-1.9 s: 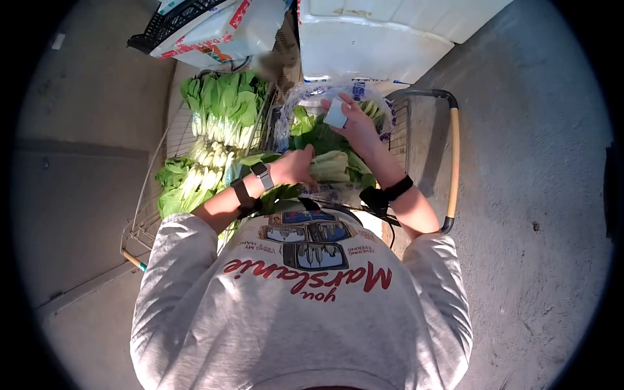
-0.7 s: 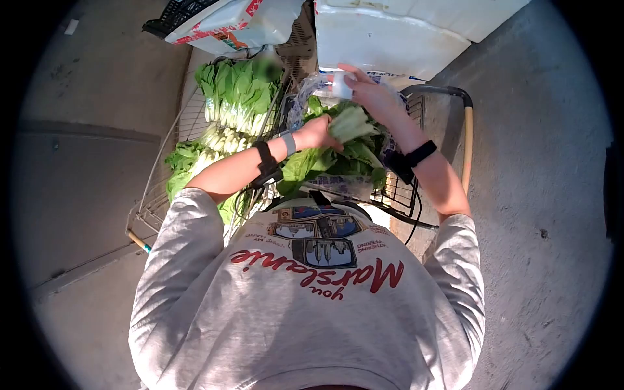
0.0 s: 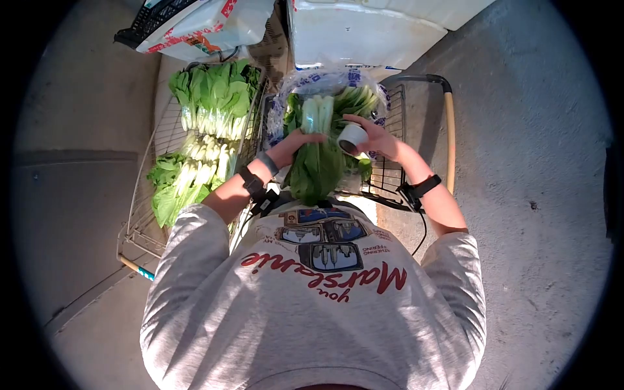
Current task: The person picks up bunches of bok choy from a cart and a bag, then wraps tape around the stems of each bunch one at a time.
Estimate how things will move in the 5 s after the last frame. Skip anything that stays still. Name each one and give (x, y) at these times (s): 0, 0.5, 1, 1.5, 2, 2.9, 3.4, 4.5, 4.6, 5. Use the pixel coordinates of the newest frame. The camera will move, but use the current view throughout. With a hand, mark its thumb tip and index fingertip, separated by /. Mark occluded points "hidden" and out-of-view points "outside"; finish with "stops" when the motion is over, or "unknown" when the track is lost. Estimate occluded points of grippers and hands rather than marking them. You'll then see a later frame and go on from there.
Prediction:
bunch of bok choy: (316, 146) (341, 168) (319, 154) (308, 148) (315, 143) (323, 151) (287, 143) (151, 177) (155, 173) (155, 173)
roll of clear tape: (352, 138) (341, 121) (330, 105) (327, 130) (342, 131) hidden hidden hidden hidden hidden
left hand: (322, 135)/(328, 133) (344, 174)/(353, 142) (333, 154)/(327, 128) (310, 129)/(316, 133) (315, 127)/(323, 117) (340, 157)/(346, 136) (286, 138)/(280, 128) (100, 202)/(103, 193) (95, 200)/(97, 192) (207, 56)/(207, 43)
right hand: (356, 147)/(345, 117) (359, 152)/(344, 129) (326, 104)/(322, 87) (330, 136)/(325, 111) (351, 144)/(334, 109) (340, 145)/(334, 132) (282, 166)/(275, 124) (137, 196)/(149, 192) (138, 216)/(144, 214) (213, 190)/(208, 191)

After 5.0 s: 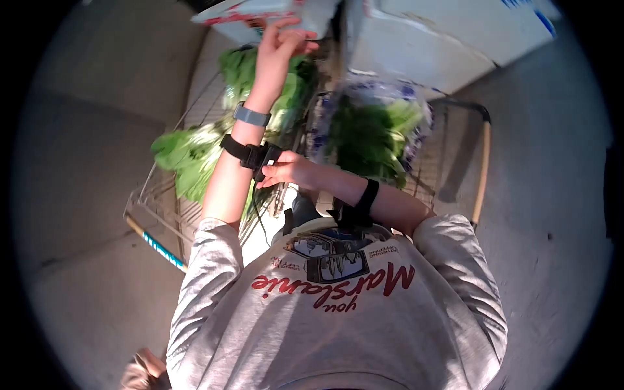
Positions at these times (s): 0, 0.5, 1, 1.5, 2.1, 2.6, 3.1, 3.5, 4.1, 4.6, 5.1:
bunch of bok choy: hidden (382, 144) (389, 156) (349, 115) (354, 141) (348, 125) (344, 133) (305, 130) (313, 134) (328, 130) (345, 127)
left hand: (300, 30)/(299, 19) (357, 149)/(352, 140) (382, 161)/(390, 145) (345, 103)/(341, 101) (350, 115)/(348, 118) (352, 105)/(357, 106) (357, 133)/(353, 122) (308, 122)/(301, 116) (317, 124)/(312, 119) (341, 125)/(335, 119) (353, 126)/(355, 120)
right hand: (264, 165)/(255, 166) (404, 135)/(404, 129) (394, 168)/(399, 163) (395, 149)/(394, 145) (399, 140)/(400, 132) (403, 115)/(404, 109) (368, 110)/(365, 107) (340, 112)/(350, 108) (387, 119)/(388, 122) (403, 125)/(404, 125) (354, 112)/(355, 105)

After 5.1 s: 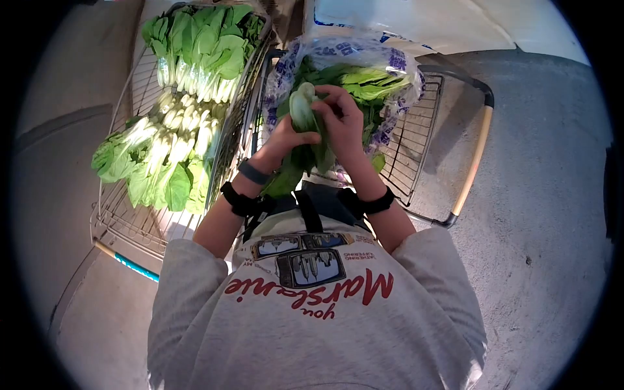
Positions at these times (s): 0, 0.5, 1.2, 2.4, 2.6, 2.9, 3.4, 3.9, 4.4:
bunch of bok choy: (303, 132) (231, 131) (259, 121) (257, 147) (259, 147) (265, 140) (266, 143) (263, 145) (265, 135)
left hand: (315, 127)/(318, 109) (232, 116)/(240, 100) (269, 110)/(267, 99) (259, 125)/(256, 114) (260, 125)/(258, 113) (266, 115)/(267, 108) (269, 118)/(268, 109) (264, 123)/(264, 115) (269, 110)/(270, 98)
right hand: (317, 104)/(318, 92) (306, 101)/(306, 90) (338, 104)/(326, 101) (300, 99)/(302, 83) (313, 112)/(318, 98) (353, 109)/(353, 101) (344, 109)/(341, 101) (299, 93)/(295, 92) (344, 84)/(342, 83)

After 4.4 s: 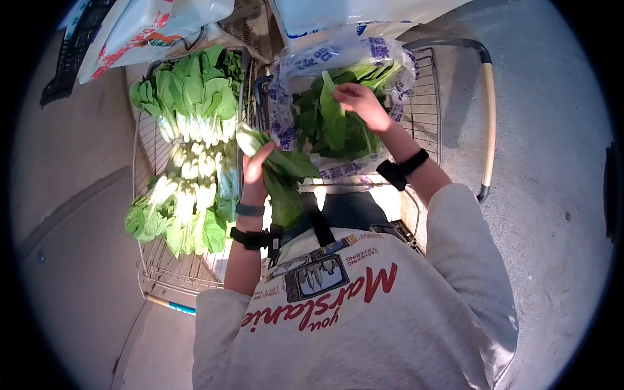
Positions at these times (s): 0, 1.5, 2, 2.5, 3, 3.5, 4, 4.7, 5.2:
bunch of bok choy: (275, 166) (301, 152) (293, 162) (310, 141) (330, 150) (318, 151) (335, 153) (339, 151) (303, 152)
left hand: (271, 141)/(269, 130) (306, 129)/(301, 124) (295, 141)/(293, 135) (326, 131)/(318, 116) (348, 144)/(334, 121) (326, 143)/(316, 121) (334, 142)/(331, 118) (352, 136)/(332, 113) (297, 130)/(293, 114)
right hand: (335, 92)/(333, 90) (351, 69)/(362, 58) (380, 81)/(382, 68) (381, 132)/(373, 110) (348, 141)/(348, 111) (412, 114)/(415, 83) (327, 122)/(338, 92) (370, 105)/(356, 88) (349, 86)/(358, 96)

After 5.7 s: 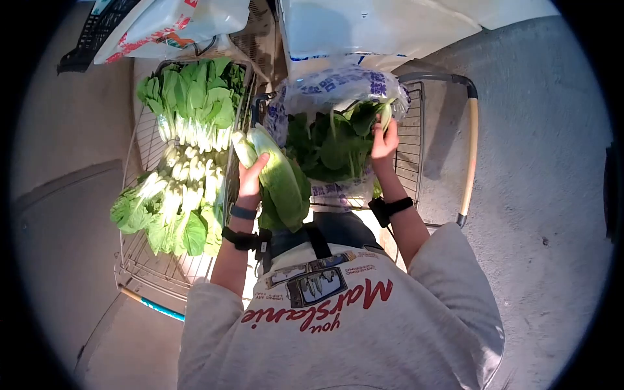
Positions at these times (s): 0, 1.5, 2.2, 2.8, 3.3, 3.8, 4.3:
bunch of bok choy: (273, 174) (332, 186) (345, 186) (346, 186) (328, 176) (303, 162) (295, 175)
left hand: (264, 153)/(262, 141) (329, 152)/(328, 138) (336, 145)/(355, 147) (352, 163)/(354, 147) (330, 156)/(331, 140) (287, 146)/(297, 132) (274, 156)/(284, 142)
right hand: (377, 122)/(376, 114) (334, 164)/(331, 148) (370, 131)/(336, 136) (364, 141)/(343, 142) (335, 130)/(334, 111) (395, 99)/(400, 95) (393, 92)/(397, 91)

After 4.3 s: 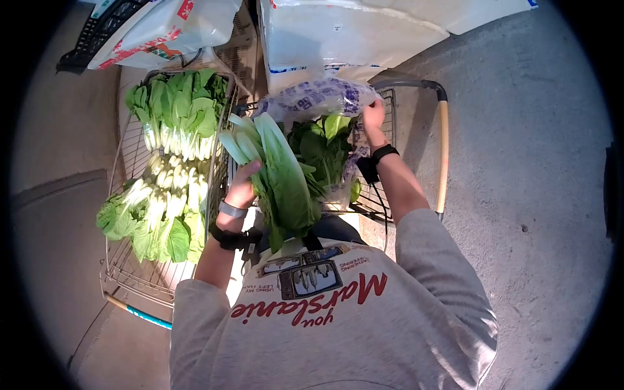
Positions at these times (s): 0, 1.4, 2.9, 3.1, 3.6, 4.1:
bunch of bok choy: (273, 175) (283, 191) (288, 187) (229, 201) (197, 217) (214, 196)
left hand: (253, 157)/(263, 145) (282, 169)/(283, 144) (286, 185)/(271, 156) (218, 199)/(210, 182) (176, 221)/(175, 202) (191, 201)/(186, 164)
right hand: (365, 100)/(369, 99) (274, 146)/(282, 124) (319, 134)/(306, 121) (314, 142)/(314, 131) (269, 184)/(276, 180) (401, 139)/(382, 104)

